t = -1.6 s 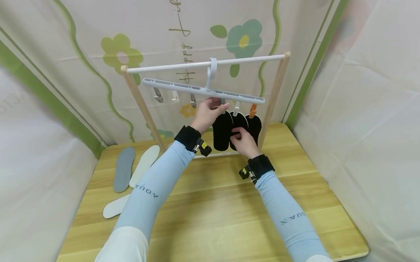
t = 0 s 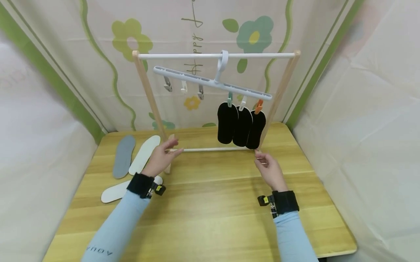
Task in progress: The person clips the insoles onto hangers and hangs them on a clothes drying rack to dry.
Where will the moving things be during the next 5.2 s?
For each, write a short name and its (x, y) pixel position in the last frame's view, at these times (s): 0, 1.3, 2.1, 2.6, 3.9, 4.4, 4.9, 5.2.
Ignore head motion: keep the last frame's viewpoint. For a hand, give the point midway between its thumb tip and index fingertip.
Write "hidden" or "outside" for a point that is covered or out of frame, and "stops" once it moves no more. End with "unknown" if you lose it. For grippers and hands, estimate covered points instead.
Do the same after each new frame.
grayish white insole: (125, 190) (138, 186) (137, 179) (155, 160) (191, 142) (190, 140) (193, 137) (196, 137)
left hand: (180, 144) (145, 184) (139, 172) (151, 154) (187, 132) (187, 130) (191, 127) (194, 126)
right hand: (256, 159) (242, 171) (234, 160) (225, 128) (199, 89) (194, 89) (199, 91) (202, 93)

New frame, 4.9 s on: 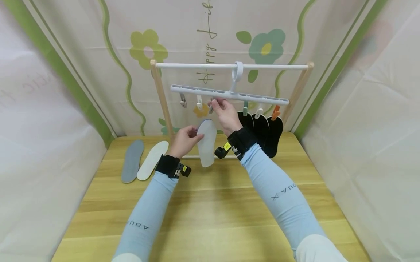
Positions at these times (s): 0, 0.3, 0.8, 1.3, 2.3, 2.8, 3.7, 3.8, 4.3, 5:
grayish white insole: (207, 143) (210, 143) (213, 140) (215, 138) (217, 136) (215, 131) (215, 130) (215, 130) (214, 130) (212, 126)
left hand: (202, 133) (205, 132) (210, 130) (211, 128) (212, 124) (211, 123) (211, 125) (211, 126) (208, 130) (176, 154)
right hand: (212, 99) (214, 100) (216, 102) (216, 102) (214, 102) (214, 101) (233, 112) (236, 115) (248, 135) (250, 155)

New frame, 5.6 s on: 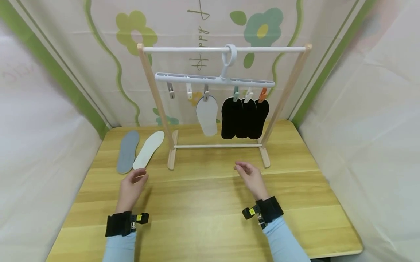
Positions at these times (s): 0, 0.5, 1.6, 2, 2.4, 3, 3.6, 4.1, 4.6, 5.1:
cream white insole: (148, 149) (148, 149) (148, 149) (152, 154) (150, 157) (150, 156) (173, 156) (186, 159) (190, 156) (188, 151)
left hand: (144, 173) (140, 177) (141, 148) (146, 153) (144, 156) (143, 154) (167, 157) (180, 161) (184, 157) (182, 153)
right hand: (237, 166) (230, 178) (239, 177) (242, 177) (244, 176) (241, 174) (234, 150) (213, 119) (195, 98) (188, 90)

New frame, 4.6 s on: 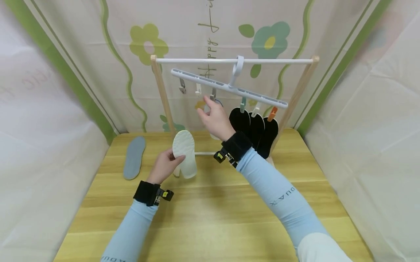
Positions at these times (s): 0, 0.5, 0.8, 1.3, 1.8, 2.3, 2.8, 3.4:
cream white insole: (185, 154) (186, 149) (186, 150) (185, 148) (185, 148) (187, 148) (188, 144) (191, 133)
left hand: (184, 155) (184, 150) (185, 151) (183, 150) (183, 150) (185, 149) (186, 145) (190, 134)
right hand: (199, 101) (195, 93) (195, 88) (197, 83) (200, 86) (199, 89) (199, 87) (190, 90)

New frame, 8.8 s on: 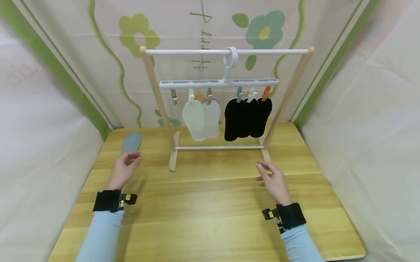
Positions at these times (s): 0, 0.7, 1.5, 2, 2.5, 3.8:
blue-gray insole: (131, 146) (131, 146) (131, 142) (131, 139) (133, 137) (151, 145)
left hand: (137, 156) (115, 151) (127, 149) (134, 147) (146, 147) (165, 155)
right hand: (259, 165) (261, 172) (248, 184) (242, 182) (231, 177) (181, 109)

